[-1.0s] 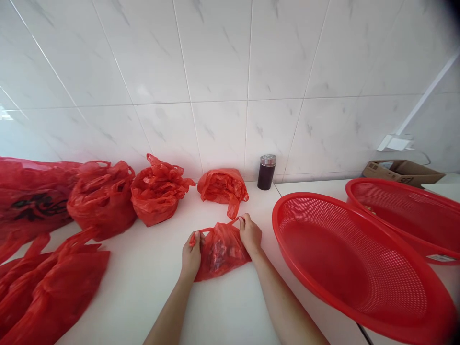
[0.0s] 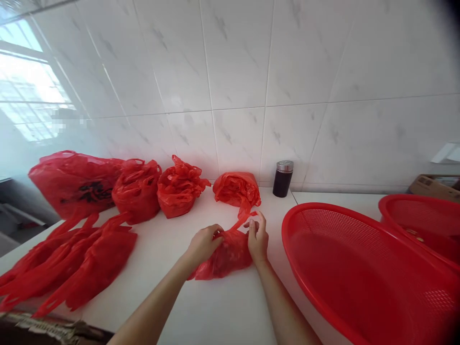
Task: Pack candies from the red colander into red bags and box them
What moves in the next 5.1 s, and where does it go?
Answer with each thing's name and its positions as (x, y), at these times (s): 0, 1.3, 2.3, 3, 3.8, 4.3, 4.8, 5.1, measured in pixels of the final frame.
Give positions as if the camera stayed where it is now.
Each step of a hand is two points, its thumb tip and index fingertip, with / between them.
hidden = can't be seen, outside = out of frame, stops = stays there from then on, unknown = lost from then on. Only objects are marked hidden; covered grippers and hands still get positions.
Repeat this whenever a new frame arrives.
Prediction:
red plastic bag of candies: (226, 255) hidden (106, 269) (120, 267) stops
red plastic bag: hidden hidden hidden hidden (258, 242) (254, 246) (244, 304) (246, 304)
open red bag of spare bags: (236, 189) (236, 189) (236, 189) (236, 189) (236, 189) (237, 216) (229, 197) (228, 200)
right hand: (253, 222)/(255, 212) (231, 233)/(231, 235) (230, 233)/(229, 236) unknown

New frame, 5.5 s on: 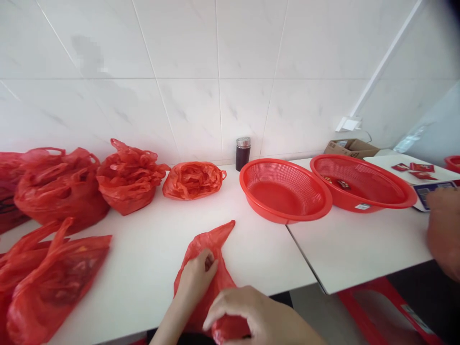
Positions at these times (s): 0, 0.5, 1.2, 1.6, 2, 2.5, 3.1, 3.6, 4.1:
red plastic bag: (208, 273) (224, 266) (216, 258) (212, 279) (222, 265) (216, 255) (225, 246) (228, 248) (231, 247)
red colander with white sticker: (362, 183) (362, 183) (362, 183) (362, 183) (362, 183) (362, 183) (362, 183) (360, 182) (380, 158)
left hand: (215, 262)/(212, 269) (192, 246)/(194, 252) (201, 250)/(201, 237) (188, 253)/(198, 251) (201, 250)/(201, 238) (176, 247)/(174, 239) (194, 256)/(182, 240) (194, 250)/(180, 236) (201, 247)/(185, 232)
right hand: outside/(206, 329) (240, 248)/(243, 251) (236, 245)/(234, 236) (262, 236)/(249, 233) (228, 263)/(219, 243) (236, 268)/(228, 241) (212, 262)/(209, 238) (360, 199)/(378, 195) (379, 191)/(390, 186)

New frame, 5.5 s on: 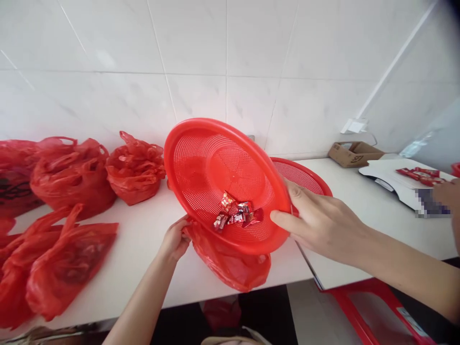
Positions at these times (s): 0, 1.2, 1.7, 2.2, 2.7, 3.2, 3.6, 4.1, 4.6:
red plastic bag: (231, 261) (222, 243) (223, 244) (222, 244) (218, 247) (204, 243) (209, 249) (220, 238) (219, 231)
red colander with white sticker: (226, 184) (357, 150) (359, 169) (355, 178) stops
left hand: (194, 225)/(197, 214) (189, 228)/(186, 217) (191, 234)/(190, 231) (182, 237)/(181, 239) (179, 239)/(181, 226) (153, 223)/(146, 202) (155, 227)/(149, 197) (161, 209)/(163, 204) (234, 206)/(235, 185)
right hand: (290, 209)/(281, 217) (387, 172)/(401, 170) (363, 175)/(377, 185) (319, 218)/(317, 212) (253, 246)/(251, 232) (261, 204)/(259, 206) (267, 191)/(280, 192) (278, 172)/(274, 164) (213, 173)/(203, 169)

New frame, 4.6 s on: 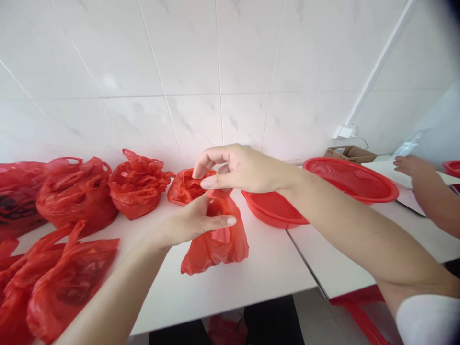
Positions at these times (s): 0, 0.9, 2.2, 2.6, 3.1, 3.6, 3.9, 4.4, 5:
red plastic bag: (216, 240) (223, 235) (216, 242) (212, 249) (217, 246) stops
left hand: (230, 215)/(231, 195) (208, 222)/(217, 226) (184, 270)/(196, 265) (202, 239)/(209, 233) (200, 236)/(207, 225) (200, 235)/(206, 225) (199, 238)/(206, 226) (200, 239)/(207, 228) (197, 248)/(206, 229)
right hand: (208, 186)/(199, 183) (220, 197)/(211, 198) (233, 202)/(233, 207) (224, 216)/(219, 219) (230, 212)/(226, 213) (231, 212)/(228, 213) stops

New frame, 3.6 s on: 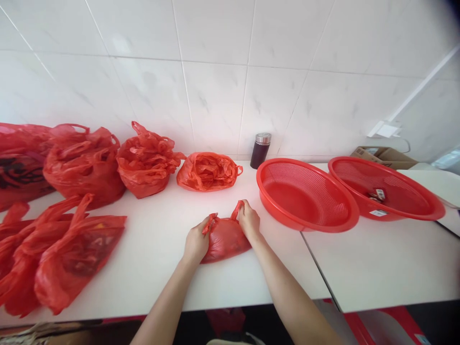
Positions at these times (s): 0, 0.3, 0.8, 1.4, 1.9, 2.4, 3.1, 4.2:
red plastic bag: (226, 239) (226, 239) (226, 240) (227, 239) (227, 240) (228, 239) (218, 224) (109, 245)
left hand: (209, 225)/(215, 215) (208, 227)/(215, 215) (209, 229)/(216, 218) (204, 237)/(215, 219) (206, 235)/(216, 219) (210, 237)/(219, 221) (171, 241)/(171, 230) (120, 216)/(123, 211)
right hand: (243, 205)/(238, 204) (243, 205)/(239, 205) (243, 205)/(241, 204) (242, 205)/(241, 206) (244, 205)/(242, 205) (248, 202)/(244, 204) (244, 189)/(239, 194) (200, 227)/(201, 227)

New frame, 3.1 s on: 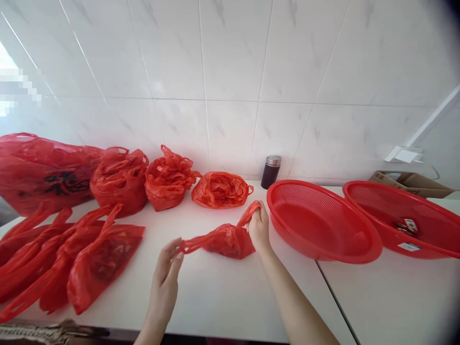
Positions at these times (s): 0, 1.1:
red plastic bag: (229, 241) (137, 248)
left hand: (185, 252)/(185, 242) (149, 223)/(150, 220)
right hand: (254, 208)/(249, 213) (211, 242)/(212, 243)

